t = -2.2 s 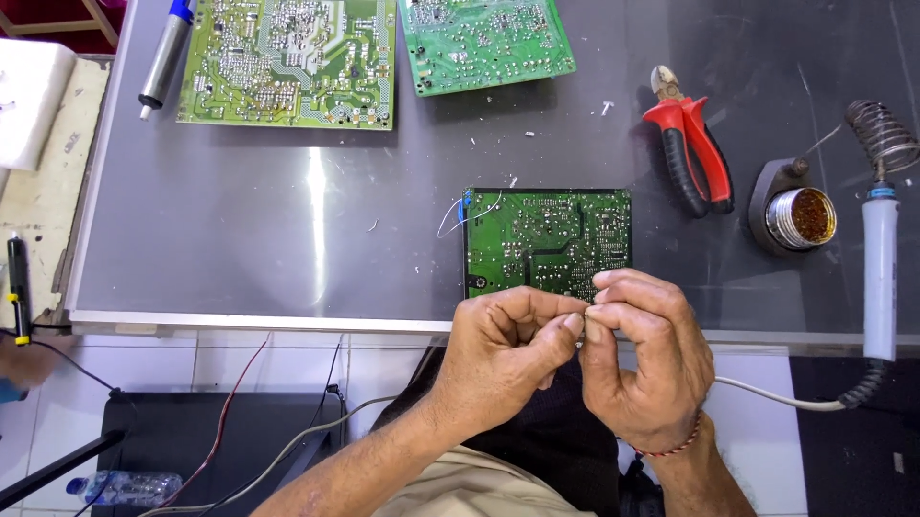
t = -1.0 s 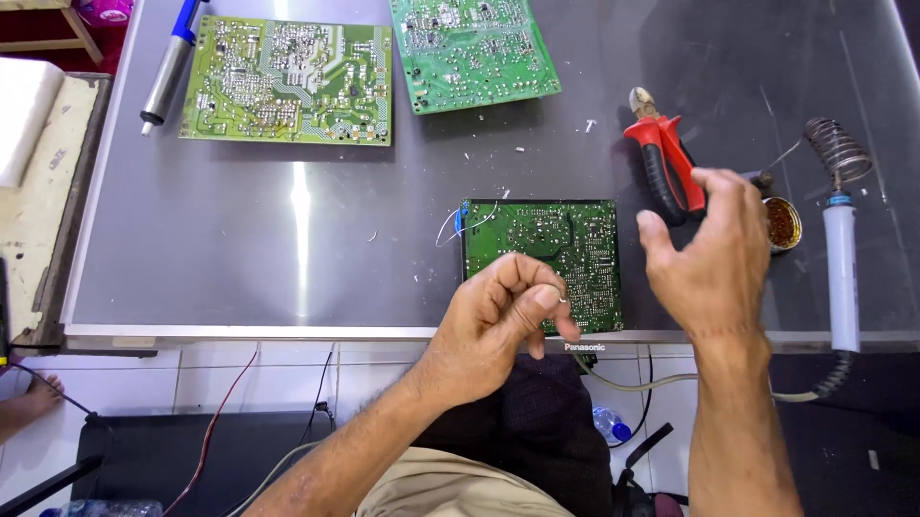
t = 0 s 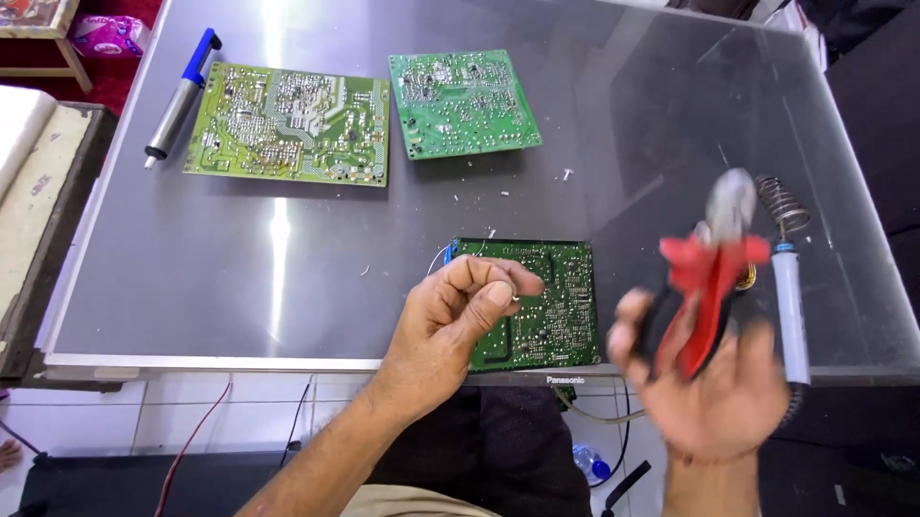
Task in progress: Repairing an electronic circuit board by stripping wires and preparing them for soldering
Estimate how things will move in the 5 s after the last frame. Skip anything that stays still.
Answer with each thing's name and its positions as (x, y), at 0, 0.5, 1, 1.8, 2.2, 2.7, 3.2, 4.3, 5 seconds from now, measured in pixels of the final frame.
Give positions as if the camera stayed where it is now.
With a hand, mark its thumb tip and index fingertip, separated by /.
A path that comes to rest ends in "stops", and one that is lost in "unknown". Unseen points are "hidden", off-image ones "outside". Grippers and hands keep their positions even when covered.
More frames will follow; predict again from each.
red and black diagonal cutting pliers: (707, 280) (621, 386) (615, 384) (619, 384) (618, 383) (618, 386) (612, 388) (577, 415) (571, 420)
short thin white wire: (515, 297) (549, 331) (549, 340) (551, 342) (550, 341) (551, 342) (548, 341) (535, 350) (535, 352)
left hand: (507, 287)/(528, 287) (540, 318)/(553, 327) (539, 329)/(550, 335) (541, 330)/(551, 339) (539, 328)/(548, 341) (538, 331)/(548, 341) (540, 330)/(543, 343) (530, 340)/(532, 354) (529, 340)/(529, 359)
right hand: (761, 327)/(678, 253) (642, 430)/(616, 386) (619, 416)/(612, 381) (622, 405)/(623, 383) (613, 402)/(622, 384) (616, 410)/(619, 389) (608, 413)/(618, 392) (589, 470)/(580, 463) (604, 480)/(591, 485)

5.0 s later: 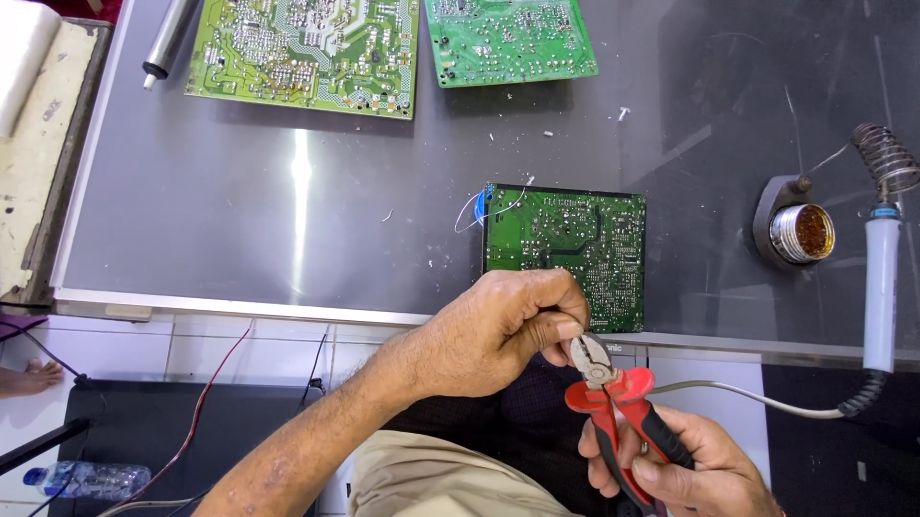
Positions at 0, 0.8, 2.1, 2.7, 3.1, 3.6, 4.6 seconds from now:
left hand: (576, 317)/(573, 339) (573, 317)/(569, 334) (564, 320)/(576, 330) (567, 330)/(569, 346) (571, 333)/(571, 343) (569, 337)/(579, 341) (558, 323)/(571, 334)
right hand: (641, 471)/(623, 473) (642, 474)/(618, 459) (628, 475)/(610, 464) (642, 488)/(625, 487) (646, 487)/(630, 485) (617, 468)/(619, 469) (610, 446)/(612, 386)

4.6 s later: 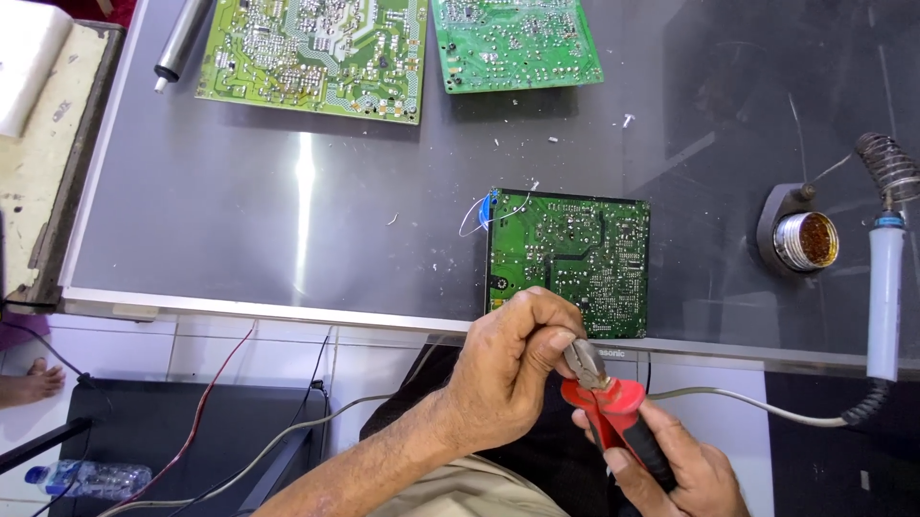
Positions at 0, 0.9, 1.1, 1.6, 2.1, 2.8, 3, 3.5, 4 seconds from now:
red and black diagonal cutting pliers: (611, 412) (694, 197) (692, 201) (702, 208) stops
short thin white wire: (574, 340) (587, 329) (591, 328) (593, 326) (612, 332) (607, 331) (603, 334) (596, 330) (595, 330)
left hand: (560, 328)/(573, 339) (574, 316)/(588, 332) (581, 316)/(593, 329) (583, 315)/(596, 328) (605, 321)/(601, 344) (599, 321)/(603, 347) (597, 331)/(606, 339) (591, 327)/(595, 340) (590, 327)/(592, 344)
right hand: (611, 452)/(614, 391) (666, 209)/(707, 155) (672, 212)/(706, 160) (690, 253)/(715, 214) (616, 344)/(621, 331) (616, 335)/(619, 328) (612, 335)/(614, 326) (602, 332)/(609, 325) (603, 332)/(607, 329)

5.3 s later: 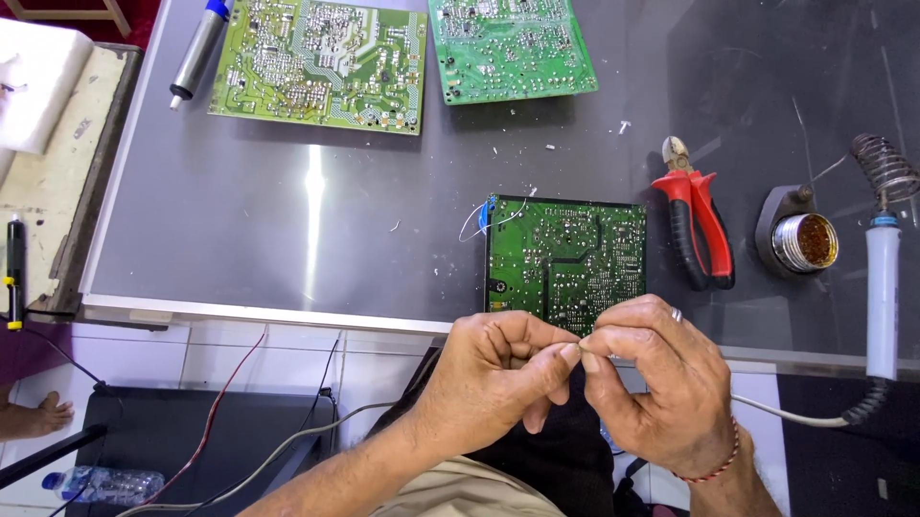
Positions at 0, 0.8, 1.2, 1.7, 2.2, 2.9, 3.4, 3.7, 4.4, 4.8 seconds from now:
short thin white wire: (579, 348) (588, 350) (571, 347) (560, 350) (566, 336) (567, 309) (573, 311) (563, 300) (583, 308) (578, 311)
left hand: (576, 348)/(583, 361) (582, 359)/(577, 362) (568, 356)/(581, 350) (557, 355)/(563, 360) (562, 345)/(564, 353) (564, 319)/(563, 318) (561, 320)/(563, 326) (553, 301)/(563, 311) (574, 313)/(584, 316) (566, 318)/(581, 309)
right hand: (591, 346)/(594, 350) (599, 352)/(599, 350) (576, 340)/(583, 345) (568, 343)/(572, 352) (574, 335)/(578, 339) (576, 309)/(581, 309) (590, 310)/(591, 311) (609, 302)/(609, 304) (590, 308)/(588, 299) (586, 315)/(582, 296)

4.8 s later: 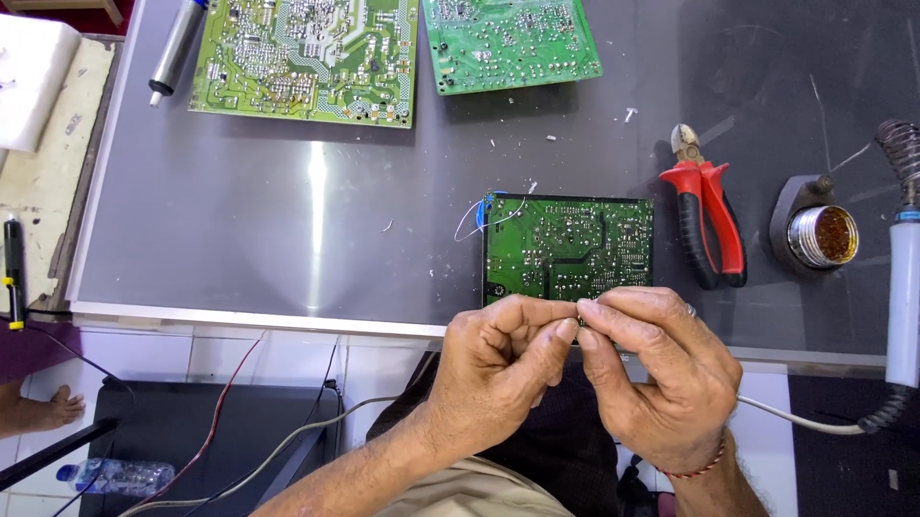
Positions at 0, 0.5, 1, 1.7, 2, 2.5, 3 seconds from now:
short thin white wire: (579, 320) (577, 327) (611, 343) (610, 360) stops
left hand: (566, 329)/(582, 317) (567, 337)/(580, 333) (601, 342)/(606, 350) (599, 362)/(600, 364) stops
right hand: (587, 325)/(584, 305) (582, 341)/(584, 320) (625, 344)/(616, 333) (623, 370)/(615, 353) (624, 362)/(619, 354) (626, 369)/(614, 353) (618, 368)/(610, 352)

